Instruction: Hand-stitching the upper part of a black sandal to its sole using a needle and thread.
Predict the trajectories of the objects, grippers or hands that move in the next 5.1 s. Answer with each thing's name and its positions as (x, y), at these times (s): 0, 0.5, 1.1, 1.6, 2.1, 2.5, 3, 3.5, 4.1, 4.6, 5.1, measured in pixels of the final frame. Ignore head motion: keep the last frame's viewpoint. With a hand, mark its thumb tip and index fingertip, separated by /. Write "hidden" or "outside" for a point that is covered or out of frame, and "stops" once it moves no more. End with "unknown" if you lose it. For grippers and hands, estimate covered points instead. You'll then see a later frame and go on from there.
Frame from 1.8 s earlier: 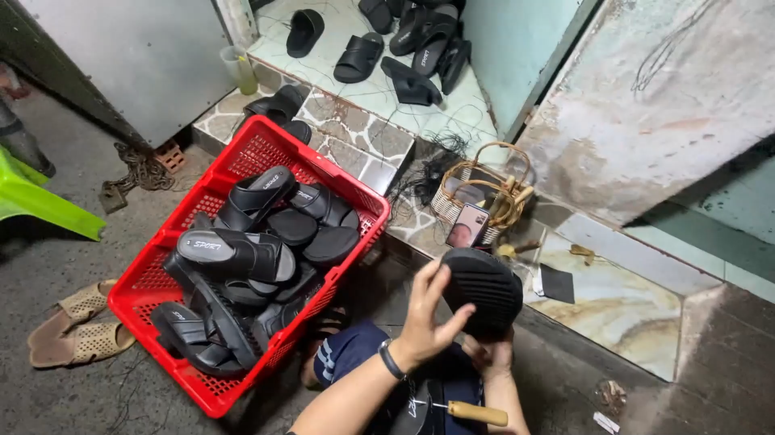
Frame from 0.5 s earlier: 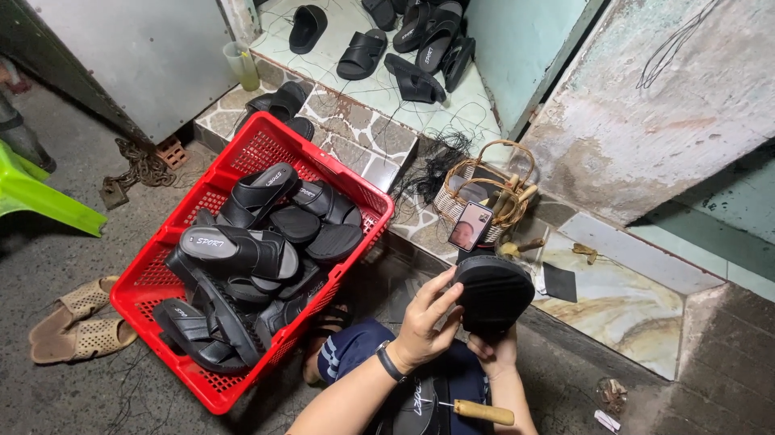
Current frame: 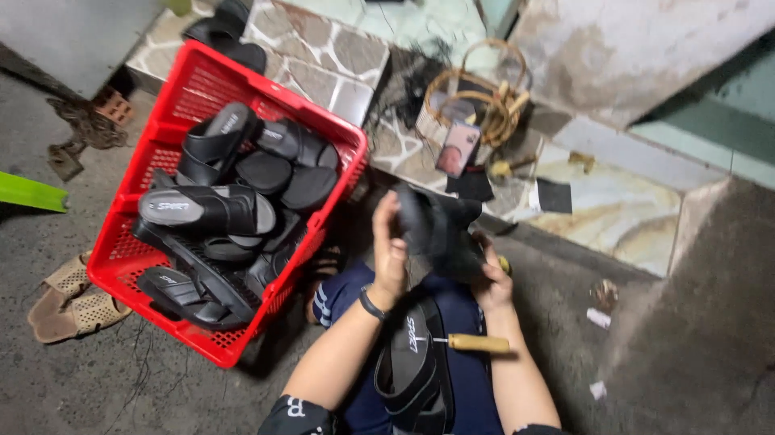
black cross-strap sandal: (438, 236) (424, 232) (420, 224) (418, 224) (416, 226) (401, 223) stops
left hand: (398, 246)/(399, 200) (394, 234)/(370, 194) (411, 211)/(394, 211) (407, 210)/(392, 211) (407, 210)/(392, 212) (333, 204)/(350, 189) (340, 199)/(365, 189) (338, 201)/(355, 187) (338, 200)/(357, 189) (338, 199)/(362, 189) (336, 203)/(356, 191)
right hand: (485, 270)/(479, 232) (490, 246)/(459, 230) (482, 229)/(446, 242) (480, 230)/(444, 243) (480, 234)/(444, 246) (465, 241)/(450, 234) (464, 249)/(452, 232) stops

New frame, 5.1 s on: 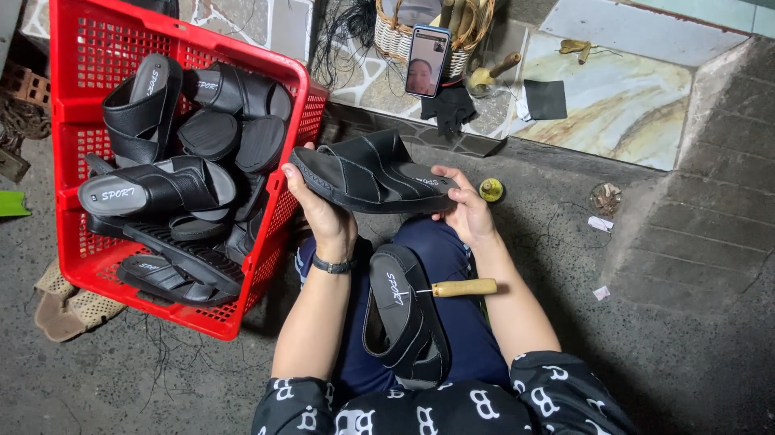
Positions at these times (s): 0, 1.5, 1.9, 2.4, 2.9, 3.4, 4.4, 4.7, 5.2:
left hand: (279, 171)/(305, 143) (286, 165)/(314, 140) (284, 166)/(315, 139) (283, 166)/(308, 139) (282, 170)/(302, 142) (275, 180)/(289, 154) stops

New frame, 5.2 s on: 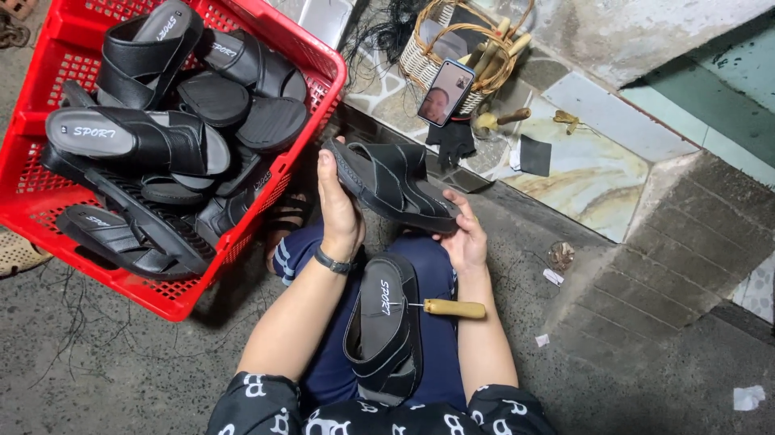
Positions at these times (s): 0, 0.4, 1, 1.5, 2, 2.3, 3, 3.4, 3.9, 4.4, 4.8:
black cross-strap sandal: (391, 185) (389, 184) (388, 183) (388, 187) (397, 180) (401, 183) (396, 183) (395, 179) (407, 159) (386, 165) (382, 168)
left hand: (322, 154)/(340, 133) (319, 153)/(338, 134) (320, 152)/(338, 132) (320, 155)/(335, 136) (320, 141)/(336, 128) (328, 144)/(346, 129) (333, 145)/(352, 132) (333, 144)/(350, 129) (370, 149)/(355, 132) (349, 150)/(341, 136) (349, 152)/(338, 138)
right hand: (461, 214)/(449, 189) (459, 215)/(446, 189) (457, 213)/(444, 188) (455, 216)/(443, 193) (456, 205)/(447, 180) (461, 213)/(451, 187) (457, 214)/(444, 191) (459, 209)/(446, 187) (478, 187)/(435, 196) (458, 191)/(423, 197) (452, 196)/(418, 204)

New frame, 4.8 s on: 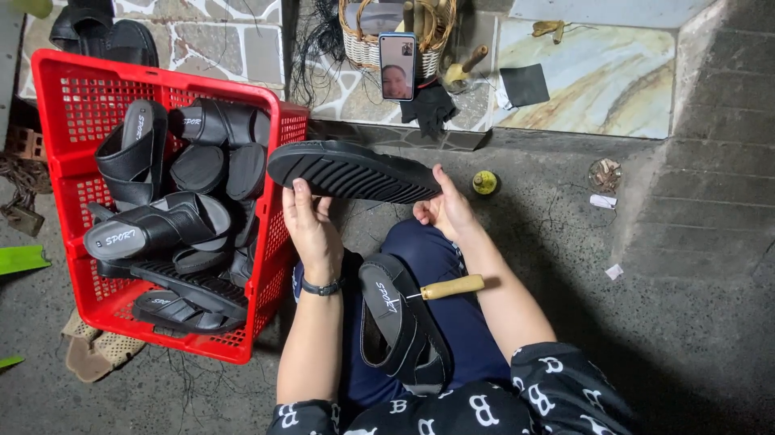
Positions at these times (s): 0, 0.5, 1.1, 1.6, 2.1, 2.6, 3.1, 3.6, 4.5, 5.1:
black cross-strap sandal: (354, 173) (352, 174) (346, 185) (350, 188) (275, 189) (195, 184) stops
black cross-strap sandal: (404, 324) (404, 324) (404, 324) (404, 324) (404, 324) (404, 324) (400, 304) (395, 308) (390, 309) (396, 319)
wooden-handled stitching awl: (451, 288) (451, 288) (451, 288) (451, 288) (451, 288) (451, 288) (424, 277) hidden hidden (503, 289)
left hand: (296, 184)/(291, 170) (287, 186)/(278, 171) (304, 195)/(262, 187) (349, 206)/(278, 162) (238, 202)/(190, 213) (251, 245)/(203, 246) (374, 298)/(367, 283) (364, 297)/(368, 294) (395, 309)/(381, 271) (413, 311)/(405, 271)
right hand: (441, 168)/(413, 186) (441, 166)/(413, 187) (421, 193)/(407, 170) (399, 188)/(390, 161) (432, 181)/(430, 172) (474, 194)/(472, 188) (405, 288)/(394, 270) (394, 295)/(384, 280) (435, 316)/(442, 330) (474, 304)/(468, 305)

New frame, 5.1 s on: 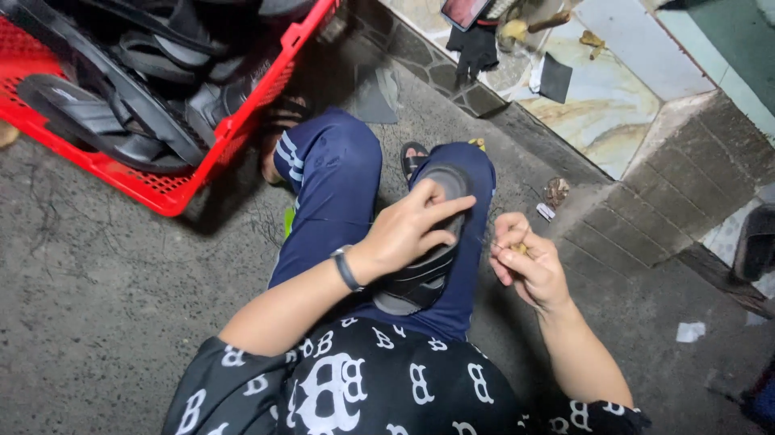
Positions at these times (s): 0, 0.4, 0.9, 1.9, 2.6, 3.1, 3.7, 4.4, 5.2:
black cross-strap sandal: (424, 239) (411, 255) (418, 224) (409, 226) (407, 228) (414, 239) (413, 245) (416, 217) (402, 230)
wooden-handled stitching awl: (518, 250) hidden hidden hidden (462, 215) (582, 235) (716, 257) (532, 186) (473, 210)
left hand: (452, 238)/(469, 197) (358, 215)/(370, 211) (422, 213)/(409, 236) (430, 224)/(424, 169) (412, 224)/(411, 199) (387, 240)/(424, 203) (232, 195)/(257, 142) (418, 199)/(427, 223) (336, 126)/(330, 117)
right hand: (505, 252)/(500, 251) (728, 218)/(725, 214) (456, 216)/(440, 192) (455, 213)/(430, 201) (452, 211)/(434, 198) (445, 263)/(436, 266) outside/(760, 260) (463, 197)/(439, 175) (459, 212)/(435, 191)

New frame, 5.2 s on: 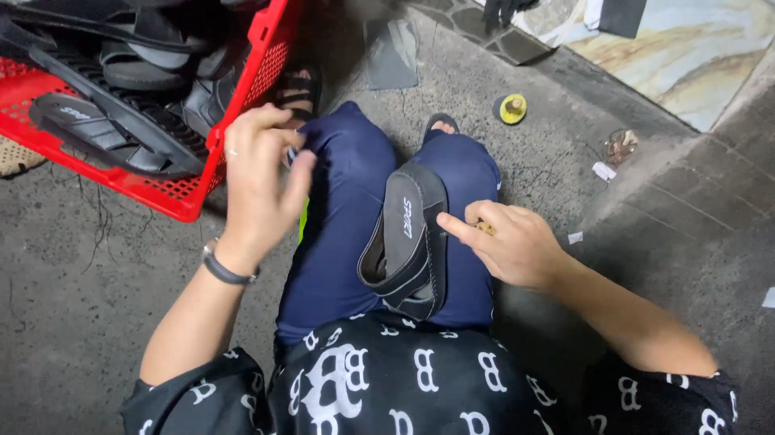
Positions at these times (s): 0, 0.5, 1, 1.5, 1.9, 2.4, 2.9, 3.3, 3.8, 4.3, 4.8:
black cross-strap sandal: (407, 242) (408, 244) (410, 251) (425, 227) (422, 228) (409, 243) (415, 235) (437, 237) (412, 244) stops
wooden-handled stitching awl: (484, 226) (481, 227) (480, 228) (478, 229) (477, 229) (496, 233) (513, 237) (527, 240) (503, 254) (470, 252) hidden
left hand: (311, 150)/(301, 143) (416, 246)/(412, 219) (429, 253)/(421, 225) (436, 250)/(420, 213) (431, 255)/(415, 214) (405, 247)/(421, 248) (422, 247)/(431, 220) (461, 238)/(456, 183) (424, 232)/(440, 205) (416, 232)/(431, 199) (421, 233)/(432, 195)
right hand: (465, 233)/(434, 214) (472, 229)/(434, 221) (454, 239)/(431, 226) (467, 233)/(447, 213) (473, 235)/(445, 218) (460, 234)/(446, 214) (564, 244)/(507, 204) (495, 239)/(492, 224) (475, 239)/(470, 226) (440, 256)/(430, 242) (445, 242)/(442, 232)

